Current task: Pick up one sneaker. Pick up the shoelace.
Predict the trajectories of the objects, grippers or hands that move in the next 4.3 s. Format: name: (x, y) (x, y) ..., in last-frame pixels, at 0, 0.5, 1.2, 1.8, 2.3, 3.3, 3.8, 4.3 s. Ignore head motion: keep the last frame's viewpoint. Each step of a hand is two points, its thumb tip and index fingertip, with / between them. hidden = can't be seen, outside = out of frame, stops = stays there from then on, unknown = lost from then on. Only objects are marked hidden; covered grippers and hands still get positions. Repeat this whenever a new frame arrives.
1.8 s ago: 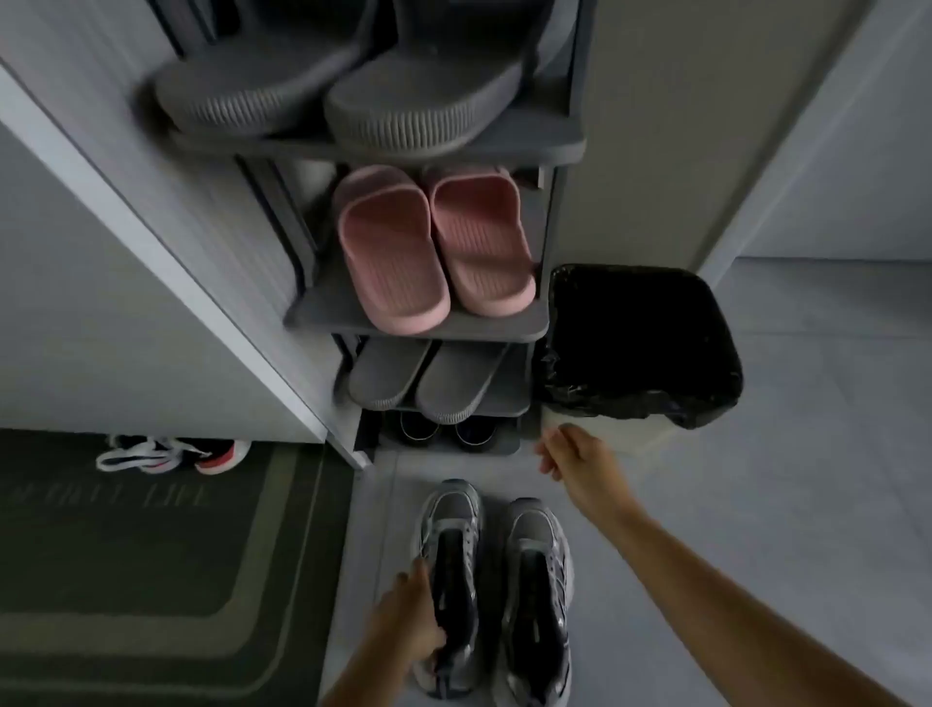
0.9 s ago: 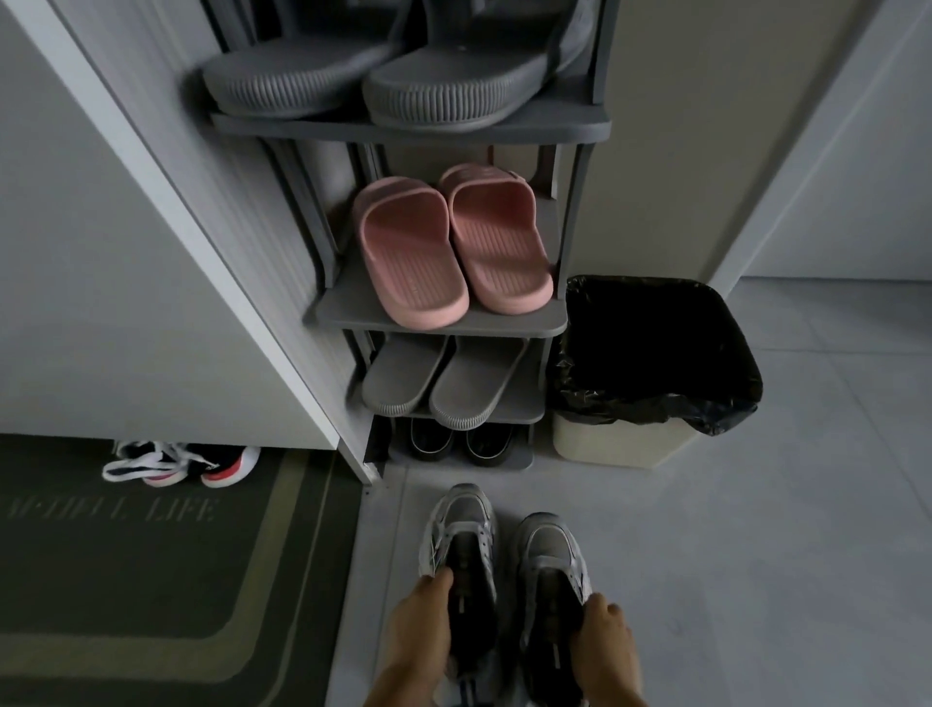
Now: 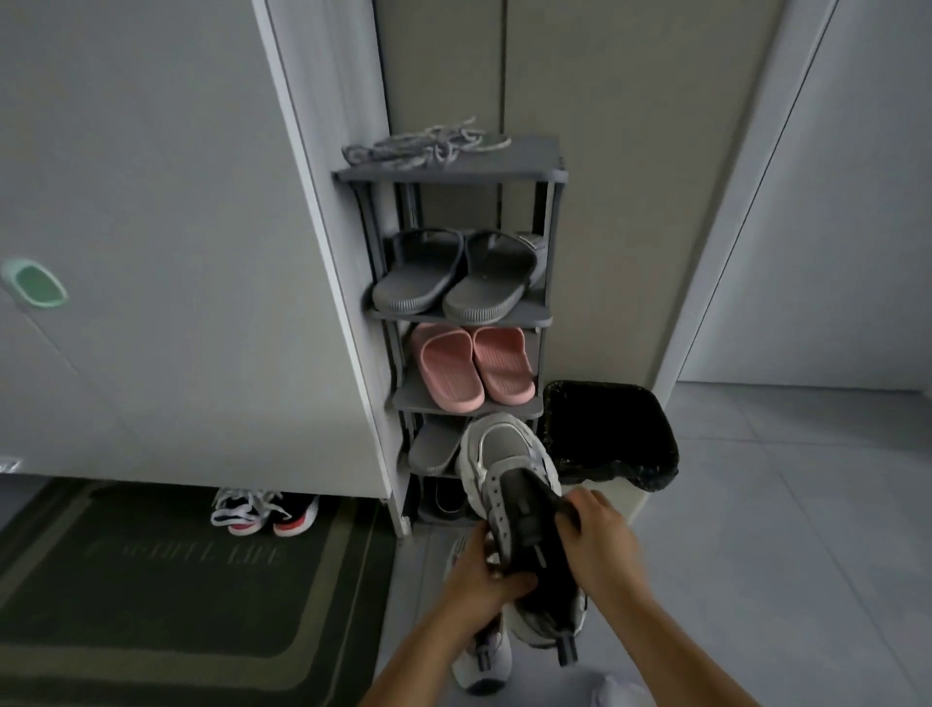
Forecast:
gray and silver sneaker: (521, 528) (512, 493) outside outside outside hidden hidden hidden
left hand: (548, 581)/(509, 518) (544, 547)/(472, 447) outside/(524, 602) outside/(506, 661) outside/(483, 634) unknown
right hand: (562, 500)/(559, 507) (552, 483)/(548, 487) outside outside outside unknown

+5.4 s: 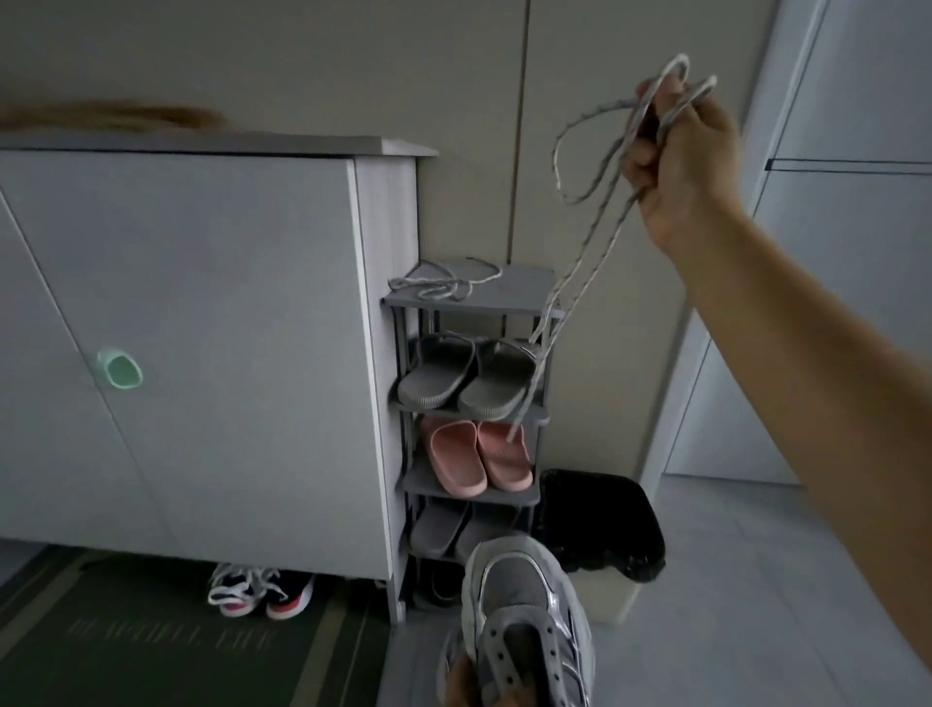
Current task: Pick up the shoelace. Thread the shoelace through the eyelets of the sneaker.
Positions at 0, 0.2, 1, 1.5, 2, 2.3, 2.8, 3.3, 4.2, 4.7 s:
gray-white shoelace: hidden hidden (686, 692) outside outside (675, 705) (640, 670) outside outside outside

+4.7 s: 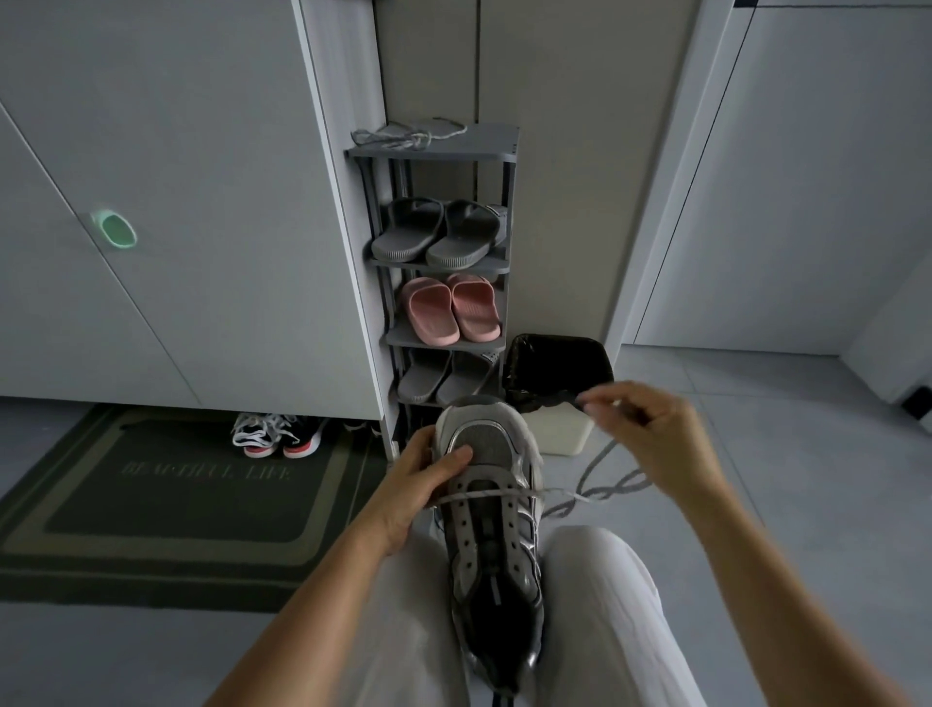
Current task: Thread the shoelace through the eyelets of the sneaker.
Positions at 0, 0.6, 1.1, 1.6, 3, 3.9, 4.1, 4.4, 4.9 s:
gray and silver sneaker: (492, 545) (489, 540) (492, 541) (494, 535) (501, 535) (498, 529) (502, 530) (503, 529) (495, 531)
gray-white shoelace: (575, 493) (522, 506) (520, 495) (524, 493) (535, 510) (543, 560) (550, 563) (550, 561) (543, 567)
left hand: (470, 450)/(468, 430) (482, 465)/(463, 423) (492, 493)/(486, 484) (499, 488)/(502, 473) (519, 568)/(510, 550) (504, 489)/(513, 466) (514, 494)/(511, 482) (499, 494)/(495, 459) (460, 487)/(491, 474)
right hand: (585, 409)/(580, 401) (515, 484)/(514, 479) (519, 484)/(505, 473) (522, 476)/(514, 475) (516, 470)/(521, 470) (520, 491)/(506, 455) (532, 496)/(509, 466) (525, 498)/(509, 467) (516, 477)/(511, 462)

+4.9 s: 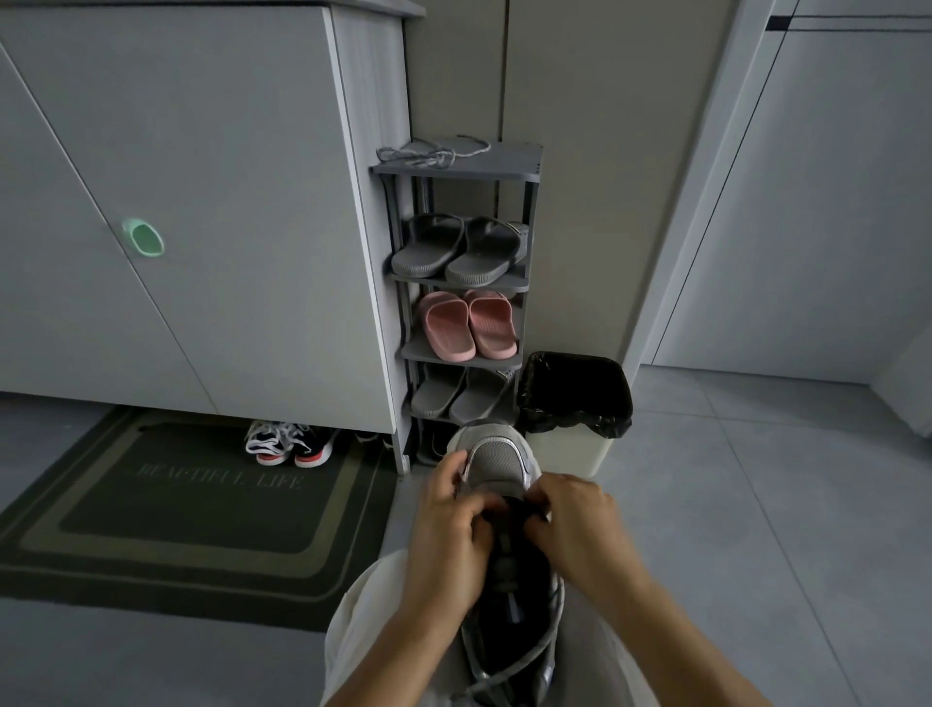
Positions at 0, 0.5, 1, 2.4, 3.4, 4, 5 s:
gray-white shoelace: (558, 605) (564, 592) (564, 559) (550, 578) (556, 601) (538, 558) (537, 643)
left hand: (473, 515)/(506, 502) (528, 531)/(531, 508) (524, 525)/(526, 497) (500, 516)/(504, 505) (512, 539)/(504, 516) (394, 506)/(386, 515) (457, 529)/(472, 485)
right hand: (532, 508)/(526, 491) (532, 517)/(524, 503) (545, 484)/(546, 487) (513, 494)/(508, 485) (521, 515)/(520, 493) (529, 507)/(533, 496) (487, 509)/(491, 514)

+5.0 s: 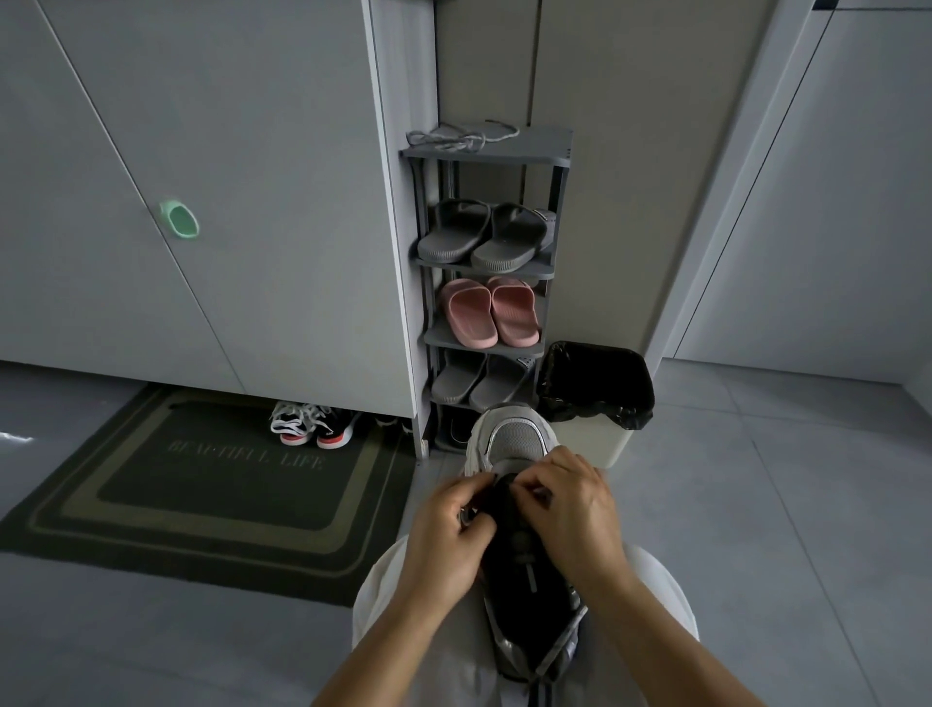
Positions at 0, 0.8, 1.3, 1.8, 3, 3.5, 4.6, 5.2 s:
gray and silver sneaker: (521, 545) (523, 542) (524, 539) (527, 543) (526, 513) stops
gray-white shoelace: (561, 620) (554, 638) (485, 473) (559, 475) (554, 443) (550, 413) (558, 422) (562, 372)
left hand: (484, 507)/(499, 465) (502, 521)/(508, 473) (433, 445)/(442, 445) (482, 460)/(483, 486) (488, 436)/(492, 448) (433, 292)/(425, 301) (475, 341)/(488, 370) (465, 216)/(478, 237)
right hand: (513, 490)/(517, 494) (508, 480)/(503, 484) (542, 469)/(553, 450) (565, 463)/(573, 461) (558, 400)/(558, 377) (556, 328)/(556, 312) (564, 328)/(558, 313) (588, 241)/(569, 231)

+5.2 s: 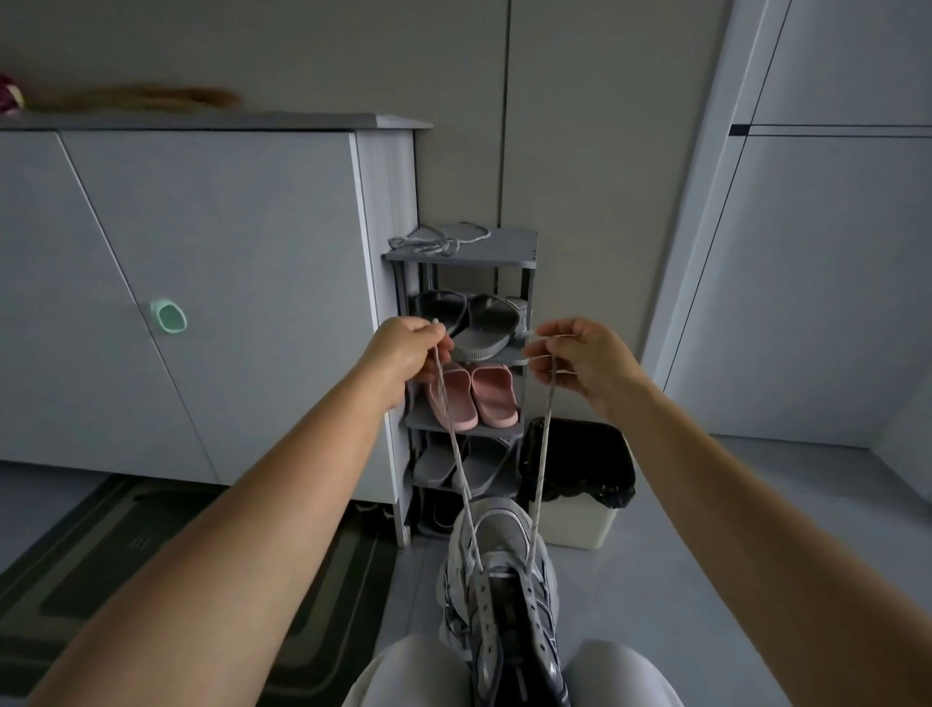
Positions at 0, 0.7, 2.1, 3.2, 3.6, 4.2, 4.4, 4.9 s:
gray and silver sneaker: (508, 620) (508, 620) (508, 620) (505, 645) (506, 652) stops
gray-white shoelace: (536, 466) (511, 449) (561, 410) (466, 573) (465, 576) (390, 590) (432, 604) (459, 582)
left hand: (440, 322)/(452, 342) (475, 318)/(481, 331) (427, 422)/(440, 430) (474, 618)/(488, 589) (478, 601)/(479, 590) (103, 616)/(117, 610) (281, 579)/(279, 561) (425, 579)/(430, 585)
right hand: (553, 343)/(535, 335) (537, 336)/(533, 333) (629, 334)/(627, 332) (494, 591)/(496, 589) (480, 589)/(482, 595) (551, 566)/(546, 570) (534, 582)/(523, 564) (525, 559)/(517, 572)

